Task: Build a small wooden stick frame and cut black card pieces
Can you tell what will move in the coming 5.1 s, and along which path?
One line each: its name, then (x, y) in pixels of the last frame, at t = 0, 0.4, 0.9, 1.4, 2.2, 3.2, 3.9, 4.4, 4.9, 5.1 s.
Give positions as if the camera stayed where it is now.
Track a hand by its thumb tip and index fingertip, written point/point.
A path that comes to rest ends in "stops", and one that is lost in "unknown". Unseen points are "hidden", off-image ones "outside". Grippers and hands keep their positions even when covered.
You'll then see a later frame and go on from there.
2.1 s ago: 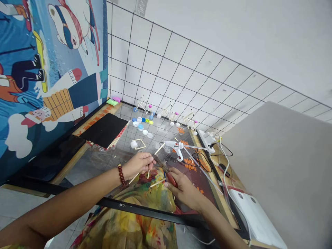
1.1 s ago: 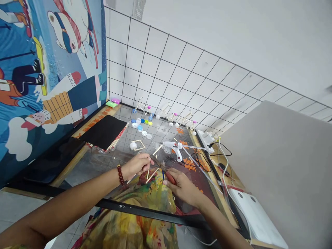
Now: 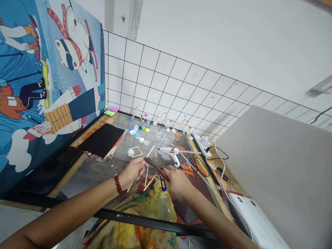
red-handled pliers: (159, 169) (158, 164) (168, 168) (169, 181) (165, 151) (166, 153) (181, 153) (174, 152) (173, 152) (171, 153)
bunch of thin wooden sticks: (142, 165) (141, 164) (137, 161) (142, 159) (147, 172) (149, 176) (157, 165) (155, 166) (158, 166) (158, 166)
left hand: (147, 161)/(147, 167) (148, 161)/(147, 165) (147, 152)/(146, 156) (149, 150)/(148, 153) (158, 164)/(157, 168) (160, 169)/(157, 176) (157, 167)/(156, 172) (159, 165)/(160, 170) (161, 169)/(161, 174) (161, 169)/(160, 174)
right hand: (164, 178)/(163, 177) (163, 172)/(164, 172) (167, 179)/(173, 187) (172, 193)/(174, 196) (157, 160)/(156, 160) (157, 163)/(158, 165) (170, 159)/(169, 161) (164, 160)/(164, 163) (164, 160)/(161, 160) (162, 161)/(160, 161)

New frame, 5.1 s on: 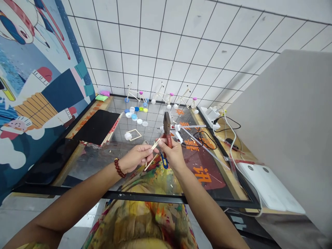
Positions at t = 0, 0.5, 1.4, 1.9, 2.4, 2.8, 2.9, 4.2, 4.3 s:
red-handled pliers: (168, 131) (182, 132) (164, 134) (157, 139) (161, 136) (163, 134) (162, 136) (156, 146) (156, 146)
bunch of thin wooden sticks: (154, 147) (159, 144) (150, 144) (146, 142) (153, 149) (151, 146) (149, 143) (140, 140) (141, 139)
left hand: (157, 150)/(158, 154) (156, 146)/(157, 150) (156, 145)/(156, 148) (151, 140)/(151, 142) (161, 154)/(157, 157) (158, 148)/(157, 151) (156, 145)/(155, 146) (144, 143)/(145, 144) (144, 142)/(145, 144)
right hand: (159, 141)/(157, 141) (165, 141)/(163, 140) (155, 146)/(155, 143) (149, 154)/(150, 144) (154, 146)/(156, 146) (157, 145)/(156, 144) (157, 147)/(156, 144) (158, 160)/(154, 154) (158, 159)/(155, 154)

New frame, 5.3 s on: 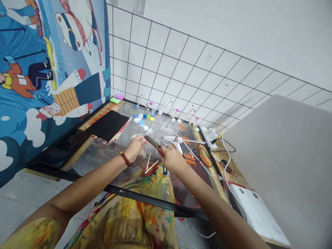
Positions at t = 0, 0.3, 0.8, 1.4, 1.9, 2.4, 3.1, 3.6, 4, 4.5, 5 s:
red-handled pliers: (156, 145) (155, 140) (171, 152) (178, 160) (178, 164) stops
bunch of thin wooden sticks: (145, 136) (142, 136) (144, 138) (152, 140) (160, 151) (161, 153) (167, 156) (171, 154) (170, 154) (168, 156) (167, 157)
left hand: (147, 140)/(146, 143) (143, 137)/(144, 140) (148, 137)/(148, 140) (155, 139)/(154, 136) (164, 150)/(163, 148) (167, 153)/(165, 152) (170, 161)/(168, 163) (169, 163)/(169, 164) (168, 163)/(168, 166) (172, 163)/(166, 168) (173, 160)/(170, 163)
right hand: (161, 153)/(161, 152) (160, 146)/(161, 145) (168, 160)/(173, 165) (176, 169)/(179, 169) (177, 169)/(181, 167) (160, 159)/(166, 153) (169, 150)/(170, 151) (171, 152)/(171, 156) (169, 153)/(170, 157) (169, 154)/(167, 155) (166, 154)/(165, 155)

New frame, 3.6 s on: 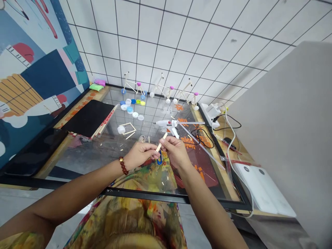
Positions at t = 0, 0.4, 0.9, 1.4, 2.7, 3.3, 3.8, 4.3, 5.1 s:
red-handled pliers: (168, 154) (168, 154) (168, 154) (168, 154) (168, 154) (168, 154) (173, 156) (163, 130) (163, 138)
bunch of thin wooden sticks: (161, 142) (160, 143) (158, 146) (156, 147) (152, 149) (147, 142) (144, 126) (146, 128) (147, 129)
left hand: (160, 153)/(161, 154) (159, 153)/(159, 156) (162, 154)/(158, 158) (163, 150)/(161, 153) (158, 151)/(159, 152) (153, 141)/(156, 143) (151, 122)/(150, 125) (150, 126)/(152, 127) (152, 129)/(150, 134)
right hand: (160, 140)/(162, 145) (158, 142)/(161, 146) (158, 143)/(157, 144) (155, 143)/(154, 144) (175, 158)/(177, 149) (162, 154)/(168, 148) (187, 171)/(182, 165) (166, 150)/(158, 140) (170, 156)/(159, 143)

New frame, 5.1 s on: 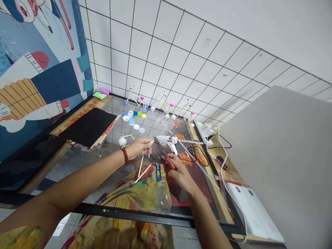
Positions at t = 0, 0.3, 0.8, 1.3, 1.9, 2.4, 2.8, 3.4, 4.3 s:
red-handled pliers: (165, 155) (165, 156) (165, 157) (165, 157) (165, 159) (173, 163) (171, 165) (170, 169) (168, 179)
bunch of thin wooden sticks: (150, 144) (150, 144) (150, 145) (150, 146) (152, 146) (156, 144) (156, 146) (157, 150) (155, 155)
left hand: (156, 145)/(153, 149) (155, 146)/(152, 149) (154, 148)/(152, 150) (155, 148)/(152, 151) (156, 146)/(155, 152) (160, 144)/(161, 149) (159, 146)/(159, 152) (159, 150)/(160, 157) (158, 156)/(158, 161)
right hand: (171, 173)/(160, 159) (171, 173)/(160, 161) (173, 175)/(161, 163) (173, 171)/(168, 160) (170, 169)/(165, 161) (173, 173)/(171, 158) (171, 175)/(171, 156) (172, 180)/(170, 160) (170, 187)/(167, 164)

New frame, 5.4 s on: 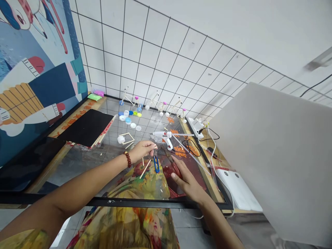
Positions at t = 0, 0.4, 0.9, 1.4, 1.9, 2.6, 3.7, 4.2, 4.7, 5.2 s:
red-handled pliers: (171, 163) (169, 163) (168, 164) (167, 165) (162, 171) (164, 163) (169, 159) (171, 159) (171, 167) hidden
bunch of thin wooden sticks: (155, 147) (154, 149) (154, 150) (155, 152) (151, 147) (156, 147) (155, 148) (155, 147) (149, 140) (148, 144)
left hand: (158, 146)/(157, 150) (156, 146)/(156, 152) (156, 148)/(153, 154) (158, 151)/(152, 158) (154, 143)/(153, 150) (161, 144)/(160, 150) (157, 146)/(154, 154) (158, 144)/(152, 153) (154, 140)/(154, 141) (155, 142)/(153, 142)
right hand: (172, 173)/(171, 156) (169, 174)/(167, 156) (168, 174)/(167, 156) (169, 173)/(166, 155) (170, 170)/(168, 157) (166, 178)/(166, 174) (176, 176)/(173, 175) (175, 170)/(174, 173) (171, 175)/(176, 173) (158, 159)/(160, 159)

